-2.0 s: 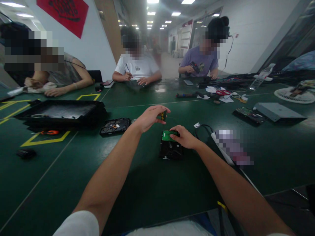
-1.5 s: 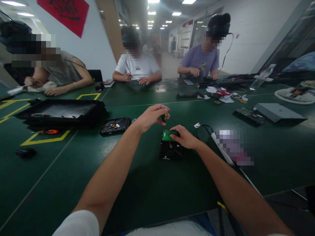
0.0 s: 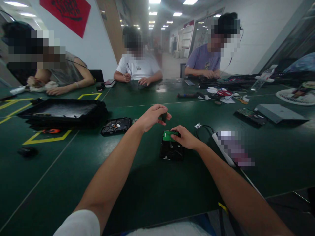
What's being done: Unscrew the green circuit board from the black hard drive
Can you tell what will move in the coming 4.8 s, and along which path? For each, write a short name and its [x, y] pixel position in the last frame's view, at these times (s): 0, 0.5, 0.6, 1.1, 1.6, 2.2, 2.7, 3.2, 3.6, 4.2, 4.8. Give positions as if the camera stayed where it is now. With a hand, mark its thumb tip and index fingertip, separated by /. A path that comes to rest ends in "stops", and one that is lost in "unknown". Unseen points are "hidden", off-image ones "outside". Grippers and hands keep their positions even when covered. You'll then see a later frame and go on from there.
left hand: [169, 109]/[168, 110] [167, 108]/[169, 111] [166, 107]/[169, 111] [169, 109]/[170, 113] [167, 107]/[169, 113] [169, 108]/[169, 113] [169, 108]/[169, 115] [167, 107]/[170, 114] [165, 104]/[167, 115] stops

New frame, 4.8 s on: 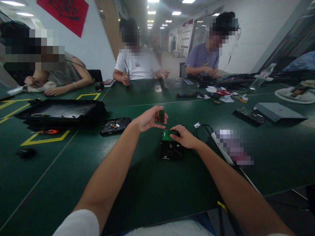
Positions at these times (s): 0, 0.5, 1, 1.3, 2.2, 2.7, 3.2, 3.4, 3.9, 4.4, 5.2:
left hand: [164, 107]/[167, 117] [163, 107]/[165, 114] [162, 105]/[165, 113] [166, 107]/[167, 114] [164, 105]/[168, 114] [165, 107]/[162, 111] [163, 106]/[165, 108] [165, 105]/[167, 110] [169, 106]/[166, 111] [166, 105]/[166, 108] [167, 105]/[163, 110]

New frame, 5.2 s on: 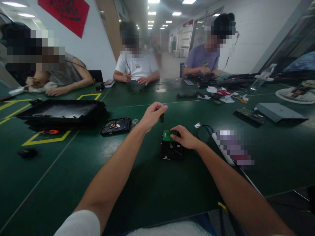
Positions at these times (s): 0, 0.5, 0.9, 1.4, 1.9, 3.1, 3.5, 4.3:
left hand: [168, 106]/[164, 110] [169, 107]/[168, 111] [167, 107]/[167, 110] [164, 107]/[166, 108] [165, 107]/[166, 109] [169, 106]/[169, 108] stops

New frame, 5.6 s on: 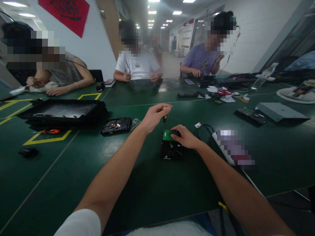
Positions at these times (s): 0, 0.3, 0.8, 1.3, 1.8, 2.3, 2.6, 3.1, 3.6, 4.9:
left hand: [171, 108]/[172, 108] [171, 108]/[171, 108] [168, 107]/[168, 108] [168, 104]/[171, 109] [165, 103]/[166, 108] [170, 105]/[166, 109] [169, 106]/[168, 111] [165, 104]/[167, 108] [168, 104]/[165, 109] [163, 101]/[165, 108]

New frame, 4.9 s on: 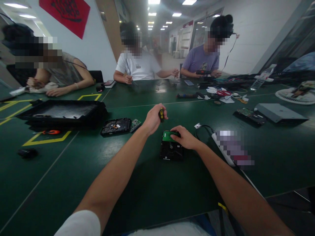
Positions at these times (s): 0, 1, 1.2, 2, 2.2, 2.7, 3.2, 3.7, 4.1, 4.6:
left hand: [163, 102]/[164, 109] [167, 105]/[165, 111] [167, 105]/[165, 111] [168, 106]/[167, 111] [169, 107]/[168, 111] [168, 107]/[166, 109] [169, 104]/[165, 110] [170, 107]/[170, 112] [166, 104]/[167, 111] [169, 106]/[165, 110]

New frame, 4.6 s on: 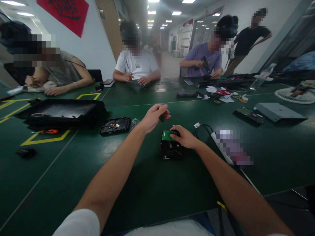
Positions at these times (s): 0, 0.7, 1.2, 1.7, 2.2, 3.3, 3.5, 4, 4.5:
left hand: [169, 105]/[165, 110] [165, 104]/[166, 108] [162, 100]/[166, 109] [168, 103]/[166, 111] [168, 104]/[168, 109] [170, 105]/[168, 111] [169, 106]/[168, 109] [165, 105]/[167, 111] [166, 101]/[169, 110]

